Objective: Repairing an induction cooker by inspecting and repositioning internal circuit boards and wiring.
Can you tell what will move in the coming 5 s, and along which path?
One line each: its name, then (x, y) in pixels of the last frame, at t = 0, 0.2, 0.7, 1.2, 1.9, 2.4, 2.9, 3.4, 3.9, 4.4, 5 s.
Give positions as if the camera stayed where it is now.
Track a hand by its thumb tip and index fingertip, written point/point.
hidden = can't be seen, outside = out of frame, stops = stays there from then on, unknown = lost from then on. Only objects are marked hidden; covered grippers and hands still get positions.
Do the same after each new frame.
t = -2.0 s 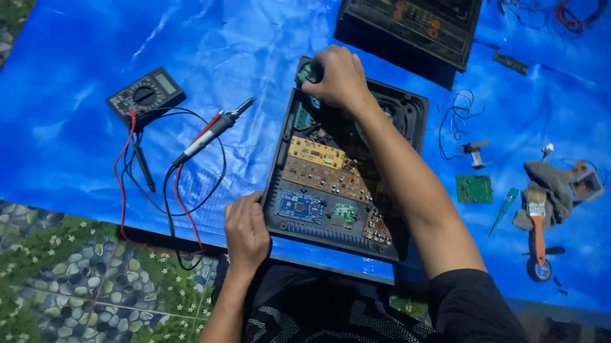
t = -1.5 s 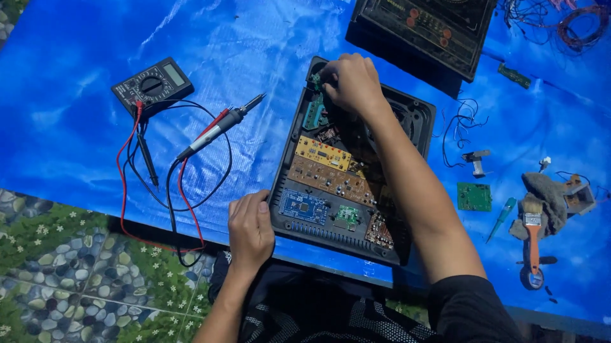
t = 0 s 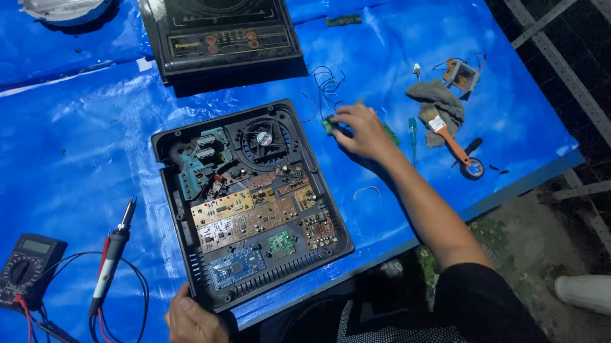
grey connector with ribbon cable: hidden hidden (377, 98) (374, 114) stops
square green circuit board: (391, 135) (391, 135) (391, 135) (391, 135) (378, 144) (379, 142) (368, 144) (367, 144) (364, 145) (361, 147) (355, 150)
right hand: (336, 132)/(333, 120) (349, 126)/(347, 114) (377, 108)/(380, 85) (384, 98)/(393, 118) (385, 147)/(387, 126) (384, 138)/(388, 126) (382, 137)/(384, 132) (381, 136)/(382, 130) (381, 136)/(380, 131) (382, 136)/(381, 131) (366, 153)/(365, 144)

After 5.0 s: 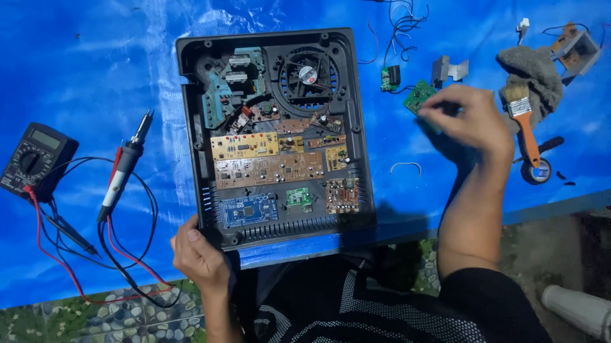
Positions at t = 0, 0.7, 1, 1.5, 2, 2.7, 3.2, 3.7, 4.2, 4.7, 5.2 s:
thin black wire: (386, 57) (386, 57) (386, 57) (386, 57) (386, 57) (386, 57) (373, 67) (385, 81) (424, 96) (348, 159) (359, 207)
left hand: (193, 230)/(199, 214) (189, 231)/(196, 215) (193, 229)/(199, 213) (188, 232)/(204, 216) (185, 230)/(198, 216) (181, 228)/(194, 212) (180, 228)/(194, 214) (178, 230)/(191, 214) (183, 232)/(182, 215) (297, 247)/(274, 214) (324, 267)/(327, 273)
right hand: (423, 113)/(425, 102) (383, 111)/(385, 93) (380, 100)/(383, 74) (383, 91)/(385, 76) (387, 89)/(389, 74) (389, 92)/(396, 71) (405, 92)/(396, 82) (416, 95)/(414, 88) (480, 52)/(469, 46) (369, 168)/(359, 157) (403, 150)/(395, 143)

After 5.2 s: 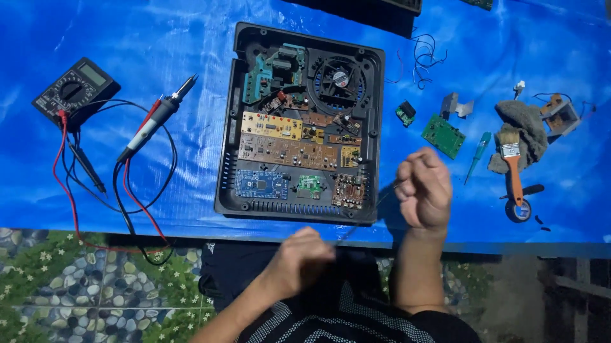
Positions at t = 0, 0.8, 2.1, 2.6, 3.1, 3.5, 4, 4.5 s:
thin black wire: (372, 207) (449, 165) (331, 226) (319, 218) (307, 191) hidden hidden hidden
left hand: (329, 257)/(332, 262) (314, 238)/(316, 253) (326, 230)/(315, 237) (309, 215)/(307, 227) (288, 193)/(292, 204) (200, 168)/(217, 180) (209, 175)/(206, 160) (213, 177)/(212, 164)
right hand: (419, 165)/(413, 157) (533, 161)/(532, 153) (348, 223)/(333, 209) (336, 210)/(333, 208) (329, 175)/(325, 173) (319, 51)/(317, 52) (300, 32)/(301, 30) (295, 36)/(295, 35)

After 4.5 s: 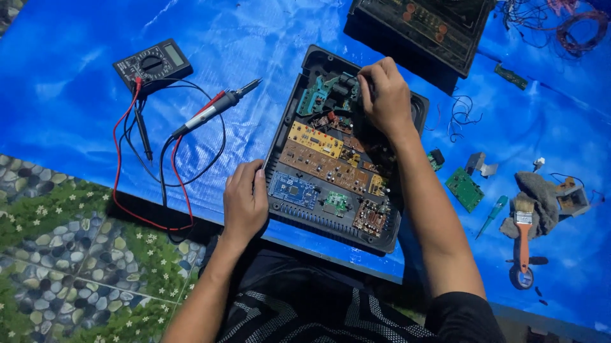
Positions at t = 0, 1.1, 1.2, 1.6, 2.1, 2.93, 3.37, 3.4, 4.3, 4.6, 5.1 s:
left hand: (262, 174)/(263, 163) (257, 173)/(265, 163) (258, 174)/(265, 164) (298, 128)/(294, 89) (339, 107)/(345, 74) (323, 100)/(342, 77) (323, 93)/(340, 75) (327, 90)/(341, 75) (322, 90)/(349, 60) (340, 88)/(335, 68) (339, 80)/(331, 84)
right hand: (363, 78)/(364, 76) (356, 85)/(353, 75) (354, 86)/(352, 77) (353, 84)/(353, 74) (356, 85)/(351, 76) (347, 84)/(350, 82) (348, 87)/(348, 81) (350, 88)/(349, 81) (347, 83)/(348, 79) (349, 83)/(346, 80) (346, 85)/(343, 82)

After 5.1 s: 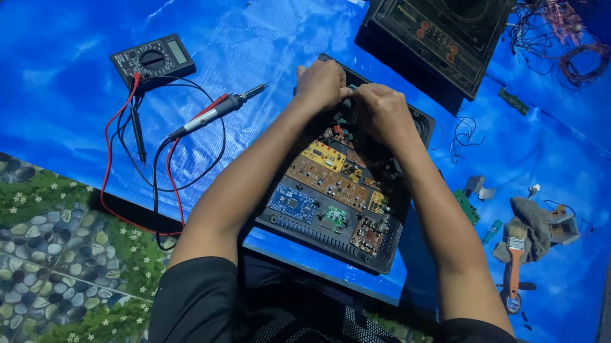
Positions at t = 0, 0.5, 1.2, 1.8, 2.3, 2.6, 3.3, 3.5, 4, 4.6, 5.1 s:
left hand: (349, 93)/(341, 96) (350, 92)/(341, 91) (350, 91)/(342, 88) (304, 111)/(297, 111) (296, 153)/(289, 145) (294, 153)/(288, 147) (366, 119)/(358, 87) (397, 124)/(389, 101) (391, 111)/(380, 118) (383, 110)/(375, 114) (379, 107)/(373, 112)
right hand: (358, 100)/(357, 96) (360, 103)/(356, 97) (362, 104)/(353, 93) (419, 120)/(417, 113) (405, 112)/(400, 93) (404, 112)/(398, 95) (396, 128)/(398, 105) (394, 131)/(394, 110) (387, 129)/(385, 122) (397, 126)/(394, 124) (399, 131)/(399, 129)

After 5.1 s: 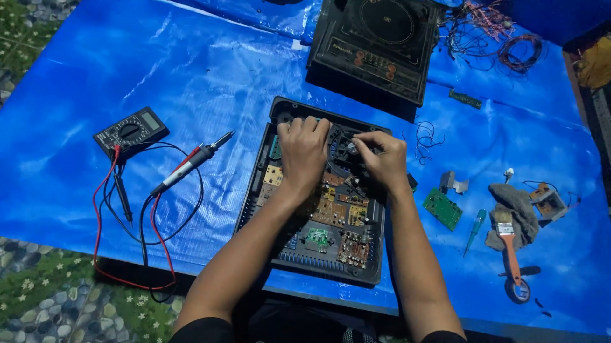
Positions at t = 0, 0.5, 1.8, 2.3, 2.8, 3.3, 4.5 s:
thin black wire: hidden (337, 130) (341, 112) (340, 113) (338, 115) (337, 116) (333, 122)
left hand: (329, 124)/(324, 130) (332, 125)/(326, 132) (318, 123)/(321, 115) (318, 123)/(323, 114) (315, 123)/(323, 115) (314, 126)/(318, 114) (313, 128)/(317, 119)
right hand: (356, 141)/(355, 138) (342, 139)/(341, 131) (348, 123)/(347, 118) (347, 122)/(347, 117) (347, 124)/(346, 119) (345, 126)/(344, 122) (343, 127)/(342, 124)

